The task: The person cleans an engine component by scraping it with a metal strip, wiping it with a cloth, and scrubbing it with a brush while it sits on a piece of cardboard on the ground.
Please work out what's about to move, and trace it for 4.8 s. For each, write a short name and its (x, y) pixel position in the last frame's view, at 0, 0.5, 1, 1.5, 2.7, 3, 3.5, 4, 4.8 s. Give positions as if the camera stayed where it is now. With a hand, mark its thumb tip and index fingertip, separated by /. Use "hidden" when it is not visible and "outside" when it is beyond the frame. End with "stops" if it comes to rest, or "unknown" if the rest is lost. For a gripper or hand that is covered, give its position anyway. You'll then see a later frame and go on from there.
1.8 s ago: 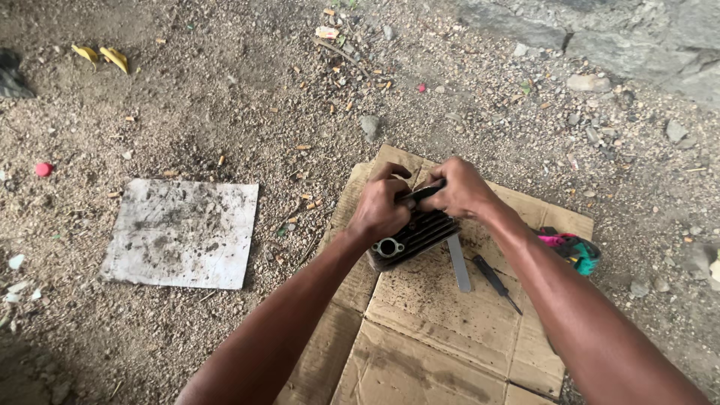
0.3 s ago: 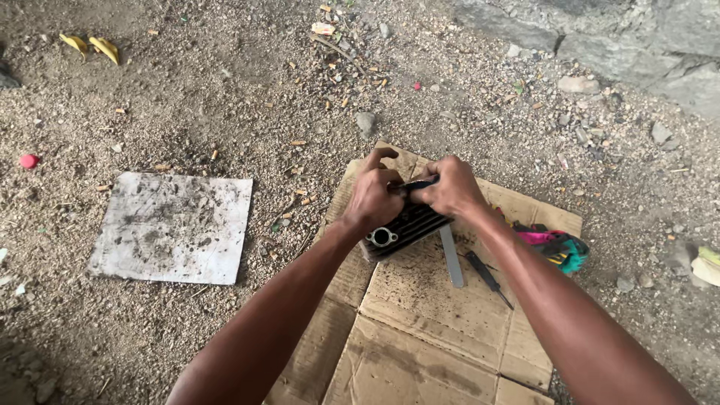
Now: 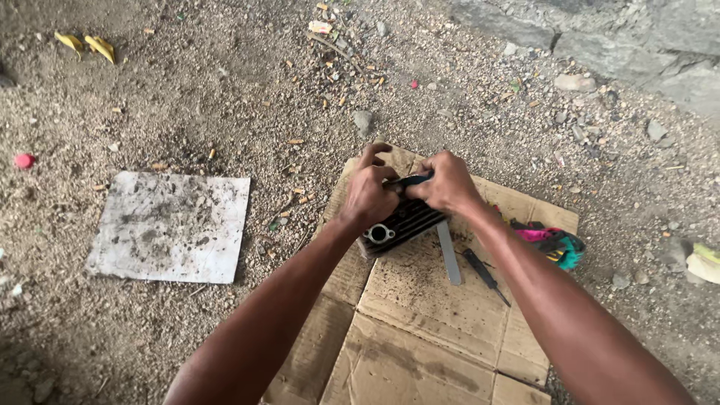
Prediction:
black finned engine cylinder head: (402, 222) (402, 221) (404, 223) (400, 219) (399, 217) (399, 217) (394, 224) (401, 226) (389, 231)
multicoloured cloth: (550, 244) (550, 244) (550, 244) (550, 244) (529, 226) (533, 205) (395, 184) (407, 202) (378, 201)
short blue scraper blade: (413, 180) (414, 179) (416, 181) (415, 177) (407, 156) (399, 166) hidden hidden hidden
left hand: (391, 188)/(398, 184) (389, 188)/(397, 181) (392, 194)/(399, 191) (392, 184)/(395, 178) (392, 163)/(388, 161) (389, 160)/(387, 156) (372, 154)/(375, 173) (371, 154)/(378, 173) (364, 152)/(383, 176)
right hand: (414, 190)/(422, 187) (416, 190)/(423, 177) (424, 192)/(430, 179) (414, 190)/(422, 180) (508, 239)/(536, 217) (530, 194)/(527, 189) (406, 198)/(403, 203) (416, 187)/(414, 190) (392, 217)/(386, 213)

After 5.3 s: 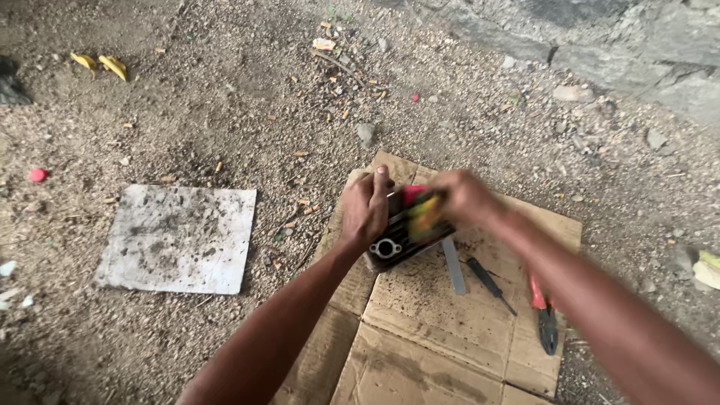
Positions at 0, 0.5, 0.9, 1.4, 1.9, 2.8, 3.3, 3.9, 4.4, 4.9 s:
black finned engine cylinder head: (406, 234) (409, 236) (409, 237) (388, 248) (390, 248) (391, 249) (409, 233) (409, 234) (409, 238) (414, 234)
long grey metal strip: (454, 267) (454, 267) (454, 267) (454, 267) (454, 267) (454, 267) (454, 267) (468, 265) (476, 247) (466, 182)
multicoloured cloth: (424, 210) (460, 206) (454, 187) (403, 205) (396, 217) (408, 202) (489, 220) (535, 242) stops
left hand: (379, 168)/(387, 189) (384, 170)/(392, 191) (383, 172)/(392, 191) (375, 170)/(387, 186) (371, 167)/(387, 188) (389, 170)/(394, 189) (397, 176)/(390, 202) (395, 199)/(393, 184) (398, 200)/(390, 186) (398, 196)/(404, 190)
right hand: (426, 207)/(422, 206) (462, 193)/(458, 199) (462, 186)/(455, 183) (404, 232)/(397, 231) (403, 227)/(397, 224) (411, 233)/(404, 237) (511, 223)/(508, 222) (447, 259)/(456, 249) (462, 257)/(473, 241) (427, 189)/(439, 175)

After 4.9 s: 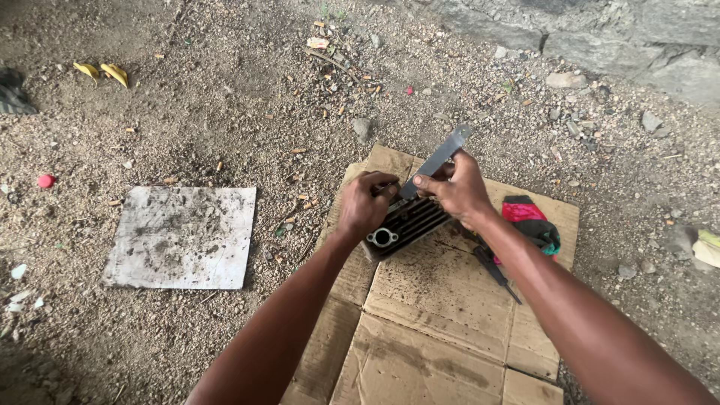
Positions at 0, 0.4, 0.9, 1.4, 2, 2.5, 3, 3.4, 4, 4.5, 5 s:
black finned engine cylinder head: (407, 224) (388, 222) (398, 230) (406, 236) (410, 239) (404, 243) (407, 242) (406, 241) (412, 244) (411, 243) (413, 250)
long grey metal strip: (435, 161) (399, 177) (407, 158) (428, 168) (418, 165) (395, 180) (402, 169) (410, 180) (399, 176) (418, 176) (417, 181)
left hand: (391, 187)/(397, 182) (362, 196)/(368, 188) (376, 204)/(380, 197) (392, 203)/(393, 200) (395, 202)/(397, 202) (392, 202)/(395, 199) (392, 203)/(397, 198) (391, 201)/(397, 197) (394, 204)/(398, 202) (396, 203)/(399, 201) (400, 208)/(401, 207)
right hand: (419, 179)/(430, 166) (394, 180)/(389, 178) (402, 179)/(398, 171) (410, 195)/(411, 183) (416, 201)/(422, 202) (408, 199)/(413, 205) (419, 195)/(418, 200) (408, 202)/(412, 202) (422, 202)/(413, 198) (415, 200)/(413, 202) (426, 205)/(427, 213)

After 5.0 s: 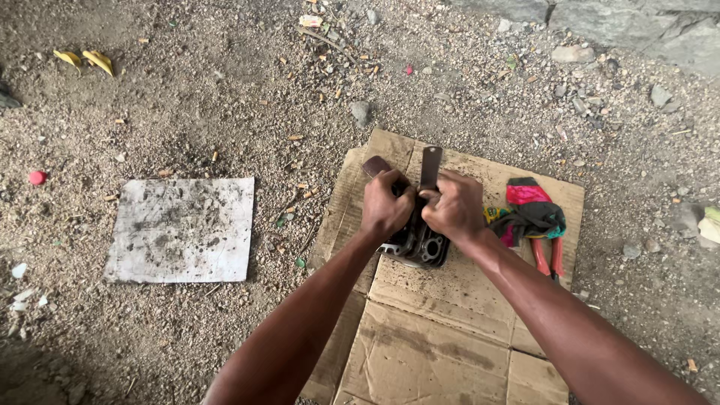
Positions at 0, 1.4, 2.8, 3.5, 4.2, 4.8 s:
long grey metal strip: (430, 170) (441, 194) (442, 195) (430, 186) (430, 185) (453, 173)
left hand: (406, 194)/(406, 192) (396, 186)/(400, 185) stops
right hand: (433, 190)/(434, 197) (416, 185)/(416, 182) (418, 197)/(420, 193) (418, 197)/(415, 192) (421, 186)/(413, 188) (418, 186)/(418, 178)

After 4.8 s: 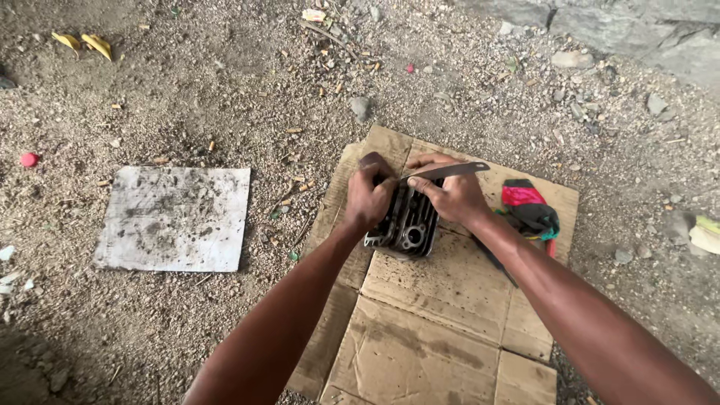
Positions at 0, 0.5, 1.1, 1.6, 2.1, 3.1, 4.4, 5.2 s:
long grey metal strip: (446, 171) (435, 180) (441, 164) (444, 164) (440, 166) (444, 158) (426, 174) (422, 178)
left hand: (386, 183)/(394, 181) (382, 184)/(391, 182) (388, 180)/(389, 180) (392, 182)/(396, 172) (394, 181)/(400, 174) (393, 183)/(402, 176) stops
right hand: (411, 183)/(412, 175) (405, 183)/(403, 180) (407, 177)/(406, 173) (409, 177)/(410, 172) (407, 178)/(406, 175) (436, 164)/(438, 161) (438, 168)/(434, 164) (439, 175)/(449, 180)

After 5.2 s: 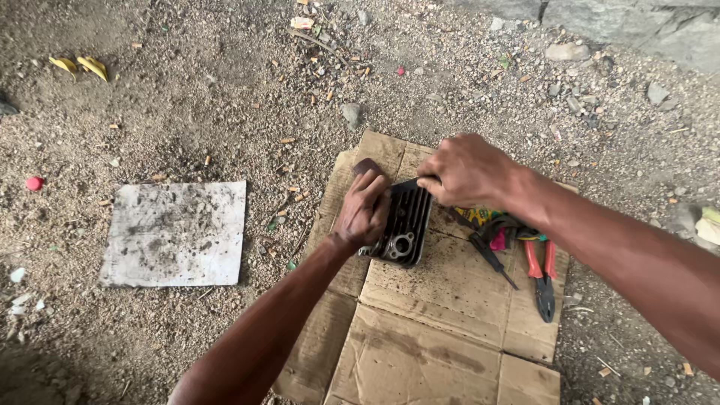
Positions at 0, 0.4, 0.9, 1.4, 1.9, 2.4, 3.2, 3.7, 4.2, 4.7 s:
long grey metal strip: (407, 186) (402, 183) (404, 184) (398, 178) (401, 180) (398, 182) (399, 181) (450, 175) (452, 174) (464, 185)
left hand: (382, 194)/(389, 192) (382, 191)/(385, 197) (383, 193)/(387, 192) (380, 194)/(385, 189) (382, 193)/(387, 191) (383, 195)/(386, 195) (386, 205)/(379, 205) (370, 192)/(376, 192) stops
right hand: (423, 182)/(434, 186) (418, 169)/(414, 161) (424, 179)/(446, 181) (411, 161)/(412, 159) (420, 169)/(441, 174) (422, 158)/(435, 162) (431, 155)/(430, 161) (388, 229)/(424, 221) (392, 222)/(423, 222) (388, 226)/(397, 212)

